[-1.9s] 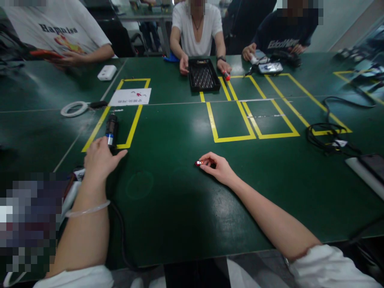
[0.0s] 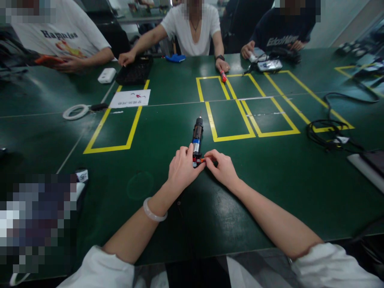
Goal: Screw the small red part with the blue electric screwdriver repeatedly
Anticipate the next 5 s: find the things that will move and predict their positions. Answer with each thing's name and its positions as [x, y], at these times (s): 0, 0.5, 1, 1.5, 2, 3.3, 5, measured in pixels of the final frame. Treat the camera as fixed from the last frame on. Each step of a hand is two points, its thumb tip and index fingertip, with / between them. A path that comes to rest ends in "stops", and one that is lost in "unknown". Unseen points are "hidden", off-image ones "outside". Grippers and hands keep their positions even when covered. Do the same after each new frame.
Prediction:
blue and black electric screwdriver: [197, 142] [188, 143] [127, 139] [108, 140] [110, 138] [110, 138] hidden
small red part: [200, 161] [184, 163] [124, 160] [106, 158] [109, 157] [202, 163] [202, 164]
left hand: [204, 163]/[194, 145] [189, 164]/[181, 147] [133, 157]/[120, 146] [114, 155]/[101, 148] [117, 156]/[105, 155] [205, 167]/[203, 162] unknown

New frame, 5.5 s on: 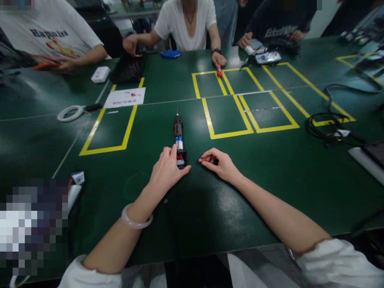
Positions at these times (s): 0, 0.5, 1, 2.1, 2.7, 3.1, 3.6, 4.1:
blue and black electric screwdriver: [179, 142] [199, 142] [198, 139] [120, 138] [114, 137] stops
small red part: [200, 161] [205, 160] [202, 159] [116, 158] [113, 158] [173, 152] [201, 162] [200, 162]
left hand: [188, 167]/[178, 148] [205, 169]/[198, 146] [206, 163]/[196, 143] [125, 156]/[112, 146] [118, 156]/[106, 156] [171, 153]/[172, 151] [200, 158]/[203, 159] [201, 165]/[199, 162]
right hand: [203, 163]/[202, 159] [206, 162]/[205, 159] [210, 159]/[206, 157] [209, 160]/[204, 161] [208, 161]/[203, 161] [207, 162]/[203, 161] [202, 167]/[201, 162] [202, 166]/[201, 161]

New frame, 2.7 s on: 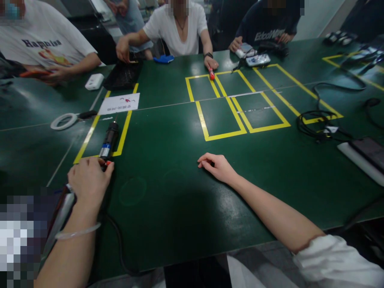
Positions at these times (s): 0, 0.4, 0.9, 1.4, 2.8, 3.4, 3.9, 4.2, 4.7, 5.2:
blue and black electric screwdriver: [109, 143] [107, 145] [107, 145] [107, 145] hidden [185, 146] [189, 145] [189, 144] [189, 144] [148, 147]
small red part: [107, 164] [167, 156] [195, 165] [194, 165] [195, 165] [198, 161] [198, 162] [197, 162] [196, 162] [149, 167]
left hand: [113, 162]/[101, 163] [165, 157]/[167, 154] [194, 161]/[198, 161] [196, 168]/[194, 164] unknown
right hand: [203, 163]/[198, 163] [202, 164]/[197, 163] [196, 169]/[196, 164] [196, 168]/[196, 163] [197, 168]/[195, 163] [200, 164]/[198, 160] [202, 166]/[197, 161] [203, 164]/[199, 162] stops

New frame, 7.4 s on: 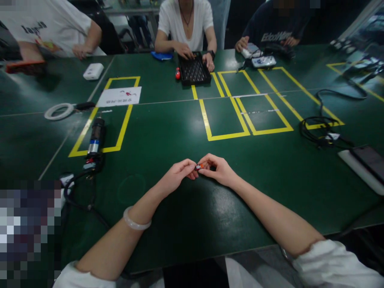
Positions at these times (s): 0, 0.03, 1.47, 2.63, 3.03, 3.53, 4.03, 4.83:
blue and black electric screwdriver: [95, 141] [95, 141] [95, 141] hidden [172, 145] [196, 146] [195, 144] [132, 144]
small red part: [198, 167] [198, 167] [196, 168] [197, 167] [199, 165] [201, 163] [200, 163] [131, 163]
right hand: [199, 172]/[199, 166] [198, 172]/[199, 166] [199, 171]/[199, 167] [199, 171]/[199, 166] [201, 168]/[201, 165] [203, 166]/[202, 165] [206, 163]/[203, 165] [208, 162]/[202, 163]

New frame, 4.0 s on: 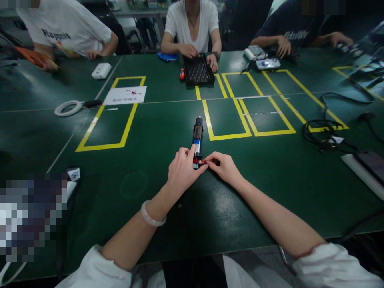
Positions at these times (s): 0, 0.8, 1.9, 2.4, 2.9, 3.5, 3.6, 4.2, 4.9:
blue and black electric screwdriver: [197, 142] [137, 140] [103, 137] [103, 137] [103, 137] [103, 137] [103, 137] [103, 137] [133, 143]
small red part: [201, 162] [135, 159] [147, 146] [201, 163] stops
left hand: [205, 166]/[196, 146] [142, 158]/[131, 144] [147, 148]/[145, 145] [201, 159]/[205, 153] [201, 164]/[200, 165] [200, 167]/[198, 162] [201, 167]/[198, 163] unknown
right hand: [207, 162]/[205, 163] [210, 160]/[203, 162] [207, 163]/[202, 163] [202, 166]/[201, 163] stops

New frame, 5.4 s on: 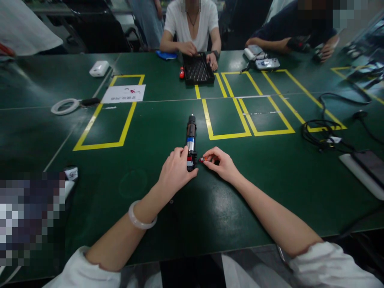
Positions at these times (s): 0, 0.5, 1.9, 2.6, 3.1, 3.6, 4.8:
blue and black electric screwdriver: [191, 142] [197, 143] [102, 137] stops
small red part: [202, 160] [202, 161] [99, 156] [162, 151] [199, 164] stops
left hand: [196, 169]/[189, 149] [202, 171]/[195, 149] [110, 154]/[94, 147] [161, 154]/[162, 150] [197, 160]/[201, 159] [200, 165]/[200, 167] [181, 160]/[181, 153]

